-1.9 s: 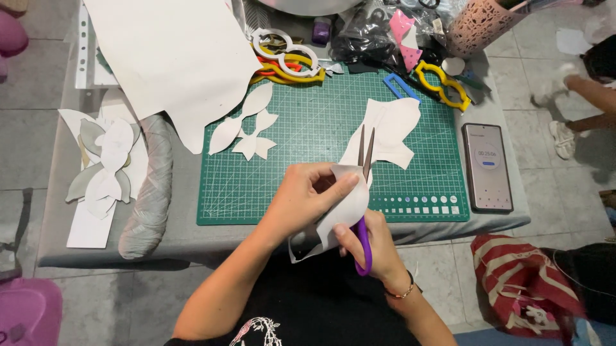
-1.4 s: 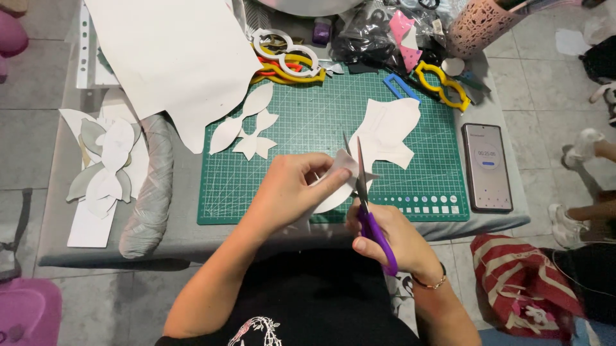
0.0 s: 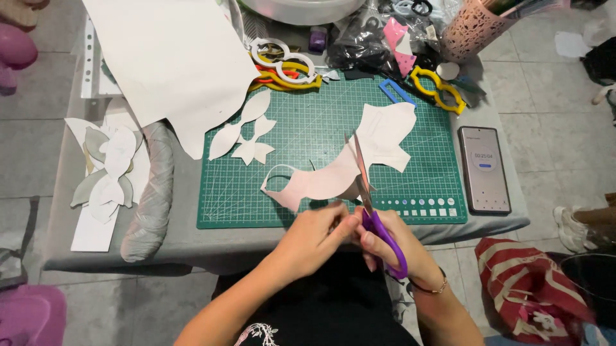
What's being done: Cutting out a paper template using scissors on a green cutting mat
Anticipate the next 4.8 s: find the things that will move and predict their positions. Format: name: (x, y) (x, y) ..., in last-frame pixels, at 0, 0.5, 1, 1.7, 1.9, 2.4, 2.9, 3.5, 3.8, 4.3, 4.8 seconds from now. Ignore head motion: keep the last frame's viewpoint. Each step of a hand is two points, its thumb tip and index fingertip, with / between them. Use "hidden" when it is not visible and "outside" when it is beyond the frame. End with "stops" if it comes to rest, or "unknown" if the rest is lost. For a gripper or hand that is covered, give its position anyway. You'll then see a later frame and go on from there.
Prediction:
white double-leaf bow cutout: (320, 183) (334, 153) (340, 151) (342, 150) (342, 150) (339, 154) (338, 155) (337, 153) (338, 153) (341, 143) (341, 143)
left hand: (358, 218)/(348, 231) (352, 173)/(354, 181) (348, 175)/(342, 189) (352, 178)/(345, 192) (351, 177)/(345, 191) (357, 183)/(352, 196) (353, 184)/(346, 202) (349, 180)/(352, 182) (350, 180)/(352, 187) (350, 183)/(330, 136) (349, 185)/(327, 132)
right hand: (359, 234)/(362, 242) (338, 241)/(352, 241) (353, 256)/(357, 243) (350, 254)/(358, 245) (349, 254)/(359, 246) (354, 257)/(345, 244) (353, 252)/(357, 250) (354, 253)/(353, 243) (353, 252)/(358, 247) (354, 251)/(354, 241) (352, 250)/(360, 247)

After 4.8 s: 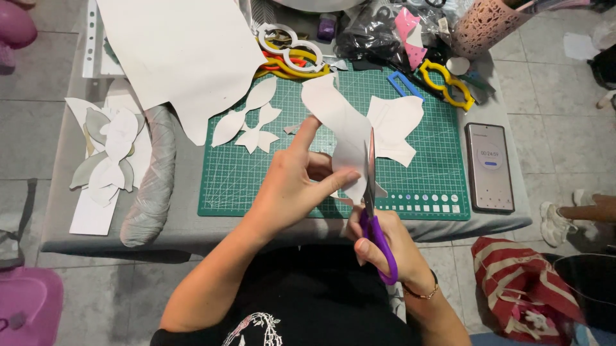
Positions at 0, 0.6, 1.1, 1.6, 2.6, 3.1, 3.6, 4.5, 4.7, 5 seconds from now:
white double-leaf bow cutout: (348, 135) (356, 140) (354, 143) (356, 145) (363, 159) (366, 164) (366, 166) (357, 171) stops
left hand: (355, 177)/(335, 122) (358, 177)/(342, 124) (351, 171)/(339, 116) (353, 176)/(347, 117) (354, 181)/(353, 122) (355, 184)/(361, 124) (355, 184)/(364, 123) (355, 176)/(346, 126) (355, 176)/(349, 156) (349, 169)/(352, 172)
right hand: (356, 243)/(362, 241) (359, 246)/(361, 240) (351, 244)/(365, 246) (358, 243)/(367, 240) (355, 243)/(373, 242) (364, 243)/(370, 237) (360, 241)/(374, 239) (345, 235)/(349, 235) (338, 241)/(345, 241) (337, 238)/(344, 224)

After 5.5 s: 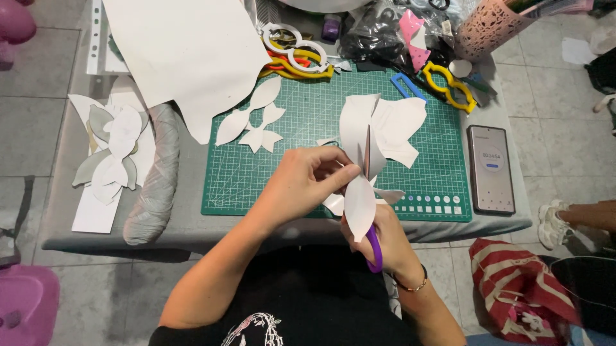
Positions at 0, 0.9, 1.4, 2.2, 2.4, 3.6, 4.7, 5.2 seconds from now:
white double-leaf bow cutout: (359, 171) (363, 175) (362, 180) (363, 178) (361, 177) (360, 186) (357, 194) (347, 200)
left hand: (357, 169)/(358, 172) (360, 162)/(354, 172) (359, 165)/(351, 168) (354, 165)/(351, 169) (352, 164)/(349, 170) (356, 166)/(352, 175) (360, 169)/(352, 180) (358, 173)/(348, 187)
right hand: (338, 238)/(349, 240) (339, 225)/(346, 227) (342, 233)/(350, 227) (338, 232)/(347, 229) (339, 230)/(347, 231) (341, 229)/(349, 241) (342, 230)/(353, 237) (346, 232)/(357, 235)

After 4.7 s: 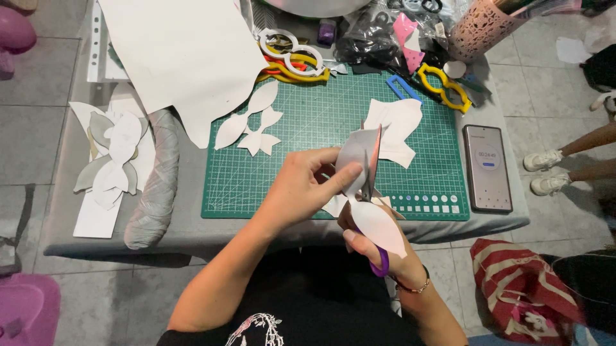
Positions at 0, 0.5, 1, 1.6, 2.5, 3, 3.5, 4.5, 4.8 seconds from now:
white double-leaf bow cutout: (355, 193) (345, 199) (345, 193) (346, 189) (348, 198) (350, 199) (357, 201) (341, 185) (325, 182)
left hand: (357, 168)/(349, 180) (355, 173)/(346, 186) (354, 167)/(352, 177) (353, 170)/(351, 179) (356, 178)/(358, 186) (357, 177)/(358, 187) (363, 180)/(363, 191) (354, 165)/(359, 174) (342, 168)/(343, 177)
right hand: (340, 229)/(352, 236) (345, 232)/(356, 235) (342, 233)/(350, 226) (347, 238)/(361, 241) (351, 240)/(364, 238) (354, 239)/(371, 238) (349, 238)/(366, 243) (348, 235)/(355, 229) (361, 236)/(376, 225)

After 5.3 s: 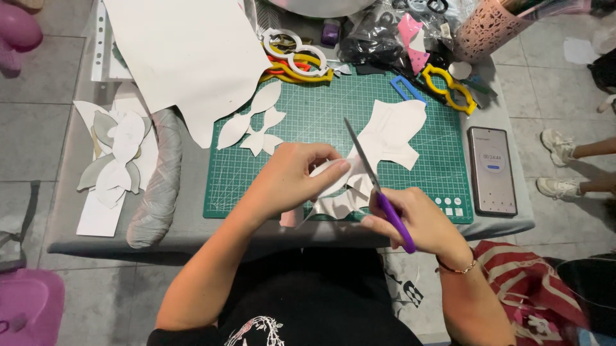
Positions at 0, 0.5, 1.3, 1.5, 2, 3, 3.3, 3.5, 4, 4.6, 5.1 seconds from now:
purple-handled scissors: (378, 192) (399, 205) (400, 213) (442, 191) (422, 187) (415, 174) (411, 204) (373, 239) (363, 211) (363, 214) (367, 217)
white double-leaf bow cutout: (318, 180) (256, 132) (260, 127) stops
white paper piece with traced outline: (341, 204) (341, 204) (354, 206) (346, 216) (339, 189) (362, 159) (353, 152) (348, 142) (352, 151) stops
thin curved paper scrap: hidden (317, 184) (317, 184) (332, 181) (343, 116) stops
left hand: (339, 164)/(343, 172) (264, 91)/(262, 77) (320, 215)/(325, 209) (321, 214)/(325, 210) (305, 184)/(310, 180) (355, 184)/(352, 180) (349, 166)/(348, 168) (349, 158)/(344, 163) (354, 171)/(348, 177) (356, 175)/(348, 180) (359, 176)/(352, 181)
right hand: (358, 226)/(381, 227) (365, 228)/(391, 224) (381, 222)/(398, 227) (392, 203)/(415, 210) (380, 198)/(399, 202) (366, 181)/(389, 190) (379, 226)/(380, 228) (366, 271)/(357, 264) (351, 240)/(348, 237) (352, 245)/(349, 241) (355, 247)/(352, 243)

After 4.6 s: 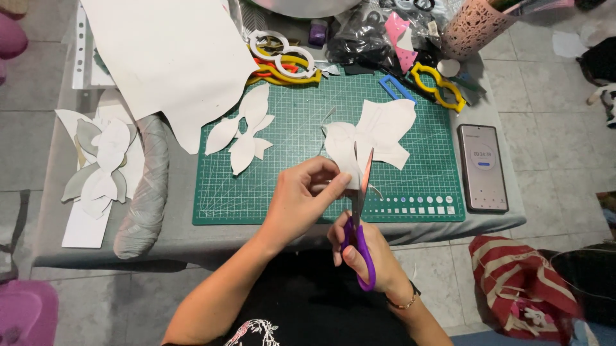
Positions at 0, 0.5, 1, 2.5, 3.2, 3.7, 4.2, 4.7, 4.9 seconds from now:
purple-handled scissors: (356, 218) (360, 221) (360, 221) (365, 222) (369, 223) (366, 222) (366, 224) (363, 225) (359, 225)
white paper piece with traced outline: (343, 154) (345, 154) (346, 143) (353, 148) (363, 154) (364, 158) (361, 161) (358, 161) (354, 160)
left hand: (348, 178)/(340, 184) (351, 180)/(344, 185) (351, 181)/(341, 142) (350, 190)/(347, 144) (354, 198)/(357, 143) (350, 202)/(359, 146) (347, 206)/(358, 149) (345, 189)/(352, 152) (348, 193)/(348, 145)
right hand: (345, 250)/(343, 245) (348, 252)/(346, 248) (348, 253)/(347, 246) (354, 256)/(358, 252) (360, 260)/(369, 252) (362, 261)/(365, 249) (356, 261)/(365, 255) (348, 259)/(363, 256) (347, 260)/(350, 251)

